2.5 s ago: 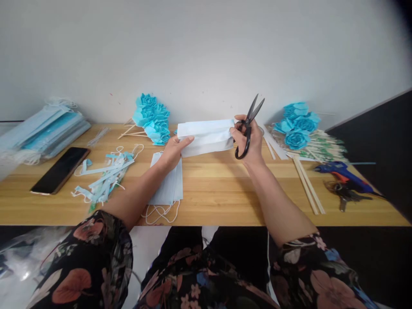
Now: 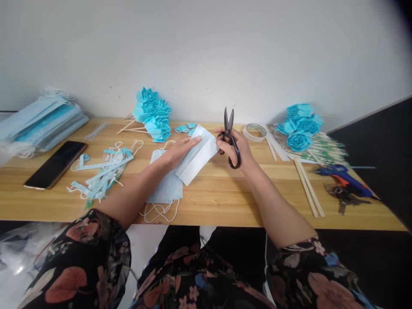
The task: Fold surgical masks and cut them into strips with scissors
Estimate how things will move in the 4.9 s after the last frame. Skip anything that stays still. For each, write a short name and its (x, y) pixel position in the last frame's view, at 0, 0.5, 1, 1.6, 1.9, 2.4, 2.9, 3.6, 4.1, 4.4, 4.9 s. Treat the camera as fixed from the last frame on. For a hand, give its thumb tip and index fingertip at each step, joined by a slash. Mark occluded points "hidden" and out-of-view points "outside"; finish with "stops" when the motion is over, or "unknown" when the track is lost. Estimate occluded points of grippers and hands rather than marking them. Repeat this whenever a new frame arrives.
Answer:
light blue surgical mask: (197, 154) (195, 153) (194, 151) (192, 148) (185, 142) (188, 142) (189, 147) stops
black scissors: (229, 137) (229, 136) (229, 137) (230, 136) (230, 138) (218, 149) (221, 147) stops
left hand: (202, 138)/(204, 145) (205, 144)/(203, 145) (204, 141)/(201, 142) (201, 139)/(196, 141) (193, 129)/(188, 132) (195, 131)/(190, 134) (200, 139)/(194, 140) stops
right hand: (216, 142)/(215, 133) (215, 140)/(215, 131) (214, 142)/(216, 130) (216, 138)/(218, 127) (218, 137)/(216, 131) (207, 150)/(207, 153) (210, 149)/(208, 151) stops

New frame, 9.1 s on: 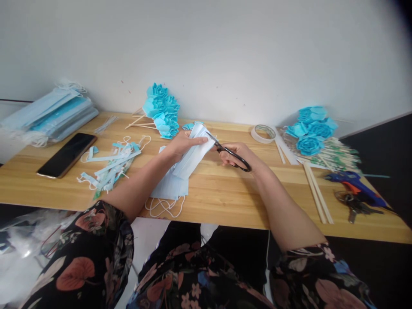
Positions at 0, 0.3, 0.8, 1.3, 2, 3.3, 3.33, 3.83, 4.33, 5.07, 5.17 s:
light blue surgical mask: (194, 150) (194, 150) (194, 150) (195, 149) (194, 152) (196, 150) (196, 149) (196, 152) (196, 153) (206, 141) (214, 132)
black scissors: (225, 150) (224, 150) (224, 150) (225, 150) (224, 150) (225, 149) (225, 149) (224, 150) (224, 151) (234, 144) (243, 135)
left hand: (210, 139)/(205, 140) (210, 139)/(205, 141) (209, 134)/(205, 137) (208, 137)/(202, 138) (210, 139)/(207, 139) (206, 131)/(203, 137) (206, 131)/(203, 137) (209, 139)/(205, 140) (209, 140)/(205, 142) (207, 136)/(205, 142) (203, 131)/(206, 136)
right hand: (215, 154)/(210, 152) (214, 155)/(209, 152) (215, 153)/(211, 153) (218, 154)/(212, 153) (215, 155)/(219, 158) (216, 152)/(220, 157) (216, 152)/(219, 157) (215, 155)/(221, 158) (214, 155)/(220, 159) (224, 141)/(230, 154) (237, 130)/(237, 149)

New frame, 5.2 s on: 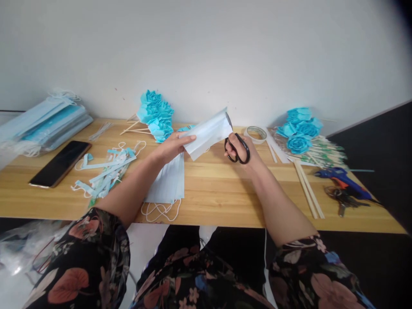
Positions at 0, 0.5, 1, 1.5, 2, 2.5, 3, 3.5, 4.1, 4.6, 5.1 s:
light blue surgical mask: (207, 135) (207, 116) (183, 132) (187, 123) (194, 123) (186, 132) (194, 127) (182, 128) (182, 131) (183, 127) (166, 136)
black scissors: (234, 137) (227, 143) (216, 146) (219, 143) (219, 143) (213, 150) (218, 147) (212, 148) (211, 147) (213, 144) (199, 150)
left hand: (196, 135)/(200, 139) (192, 137)/(206, 122) (201, 139)/(199, 122) (167, 114)/(185, 112) (171, 115)/(192, 118) (190, 138)/(195, 116) (176, 116)/(193, 113) (191, 129)/(193, 118) (194, 129)/(189, 124) (194, 126)/(192, 122) (173, 137)/(177, 133)
right hand: (228, 133)/(229, 150) (238, 123)/(220, 141) (205, 149)/(205, 148) (207, 145)/(210, 145) (208, 145)/(216, 148) (201, 153)/(210, 153) (206, 147)/(212, 147) (201, 154)/(204, 150) (207, 144)/(204, 156) (207, 138)/(204, 152) (191, 149)/(193, 160)

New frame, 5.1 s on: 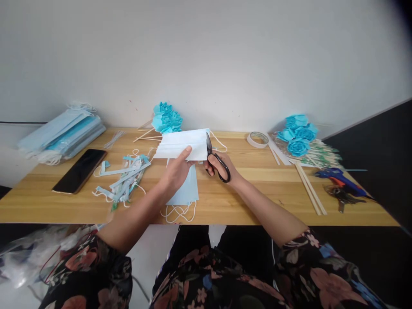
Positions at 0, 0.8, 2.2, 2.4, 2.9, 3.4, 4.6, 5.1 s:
light blue surgical mask: (183, 144) (185, 136) (200, 144) (200, 144) (200, 144) (198, 144) (189, 139) (216, 154)
black scissors: (213, 156) (216, 161) (225, 154) (226, 153) (226, 154) (224, 155) (224, 159) (243, 142)
left hand: (192, 145)/(192, 141) (199, 134)/(195, 130) (213, 141)/(204, 132) (213, 142)/(205, 133) (213, 142)/(205, 133) (204, 139)/(204, 135) (196, 134)/(192, 127) (223, 162)/(220, 146)
right hand: (208, 156)/(207, 165) (214, 160)/(209, 168) (220, 148)/(219, 159) (220, 148)/(220, 160) (219, 149)/(221, 161) (215, 153)/(221, 163) (223, 159)/(214, 165) (229, 148)/(230, 139)

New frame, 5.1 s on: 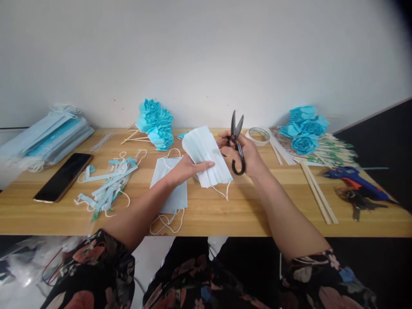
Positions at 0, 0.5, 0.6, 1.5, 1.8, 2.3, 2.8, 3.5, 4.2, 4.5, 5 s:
light blue surgical mask: (206, 155) (205, 152) (203, 152) (198, 148) (205, 159) (198, 150) (197, 151) (203, 140) (189, 140) (186, 138) (186, 142)
black scissors: (235, 141) (236, 141) (234, 141) (229, 148) (235, 144) (232, 144) (225, 149) (237, 142) (223, 149) (220, 152) (223, 150)
left hand: (213, 164)/(210, 145) (188, 136)/(188, 144) (187, 135)/(188, 145) (180, 130)/(179, 144) (193, 139)/(191, 153) unknown
right hand: (218, 149)/(221, 137) (218, 145)/(223, 131) (217, 145)/(222, 130) (214, 151)/(211, 143) (219, 145)/(219, 136) (219, 142)/(213, 136) (208, 155)/(209, 144) (220, 145)/(221, 132) (208, 153)/(207, 142) (205, 159)/(205, 144) (207, 153)/(211, 142)

